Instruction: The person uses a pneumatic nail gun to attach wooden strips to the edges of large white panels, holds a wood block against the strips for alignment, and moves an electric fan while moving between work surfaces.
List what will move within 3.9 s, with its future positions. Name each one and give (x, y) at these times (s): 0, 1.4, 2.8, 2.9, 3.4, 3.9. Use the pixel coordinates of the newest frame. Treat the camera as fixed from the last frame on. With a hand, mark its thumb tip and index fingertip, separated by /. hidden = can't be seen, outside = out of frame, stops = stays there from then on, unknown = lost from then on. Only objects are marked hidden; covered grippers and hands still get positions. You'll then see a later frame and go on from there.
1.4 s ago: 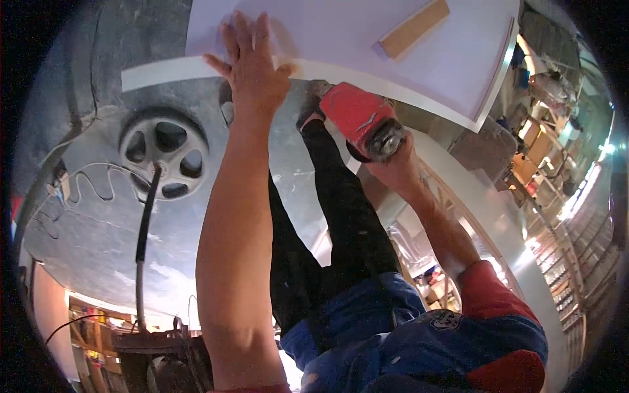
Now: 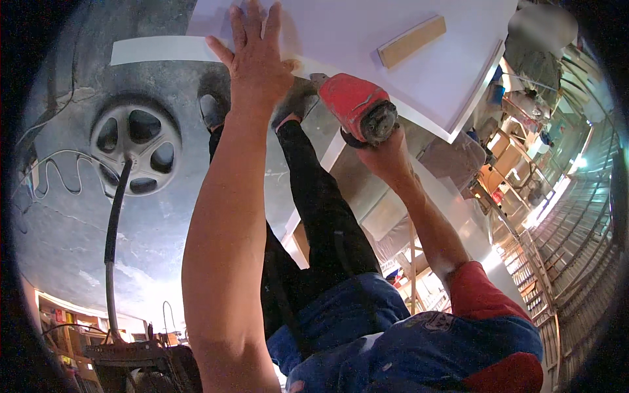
red pneumatic nail gun: (356, 106) (359, 155) (448, 155) (450, 152) (429, 88) (413, 80)
left hand: (286, 60)/(271, 3) (115, 55)/(120, 57) (396, 191)/(407, 163) (390, 189)/(393, 167) (274, 282)/(256, 278) (304, 260)/(297, 255)
right hand: (349, 135)/(356, 113) (365, 174)/(375, 158) (453, 163)/(446, 149) (456, 159)/(449, 144) (437, 90)/(427, 87) (418, 82)/(417, 73)

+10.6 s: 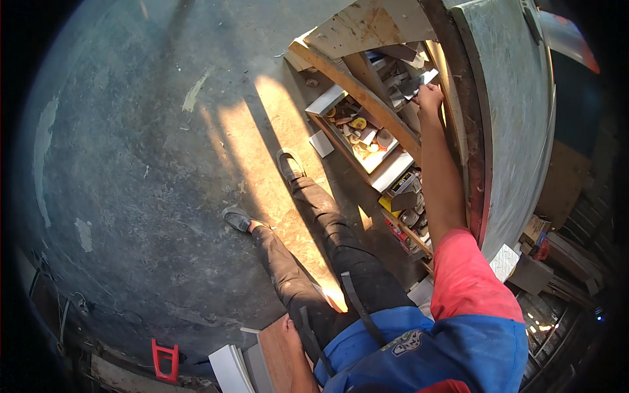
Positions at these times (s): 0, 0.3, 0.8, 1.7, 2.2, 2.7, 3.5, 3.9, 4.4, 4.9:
small strip of nails: hidden hidden hidden (283, 174) (244, 224) hidden hidden hidden hidden hidden
left hand: (289, 320)/(290, 314) (290, 320)/(291, 313) (293, 317)/(293, 311) (278, 319)/(276, 312) (227, 339)/(223, 333) (178, 327)/(178, 325) (78, 316)/(80, 313) (43, 287)/(45, 284) (38, 279)/(40, 278) unknown
right hand: (417, 86)/(417, 85) (406, 80)/(405, 79) (404, 71)/(407, 65) (291, 165)/(291, 173) (230, 224)/(236, 224) (106, 204)/(106, 200) (36, 234)/(38, 233) unknown

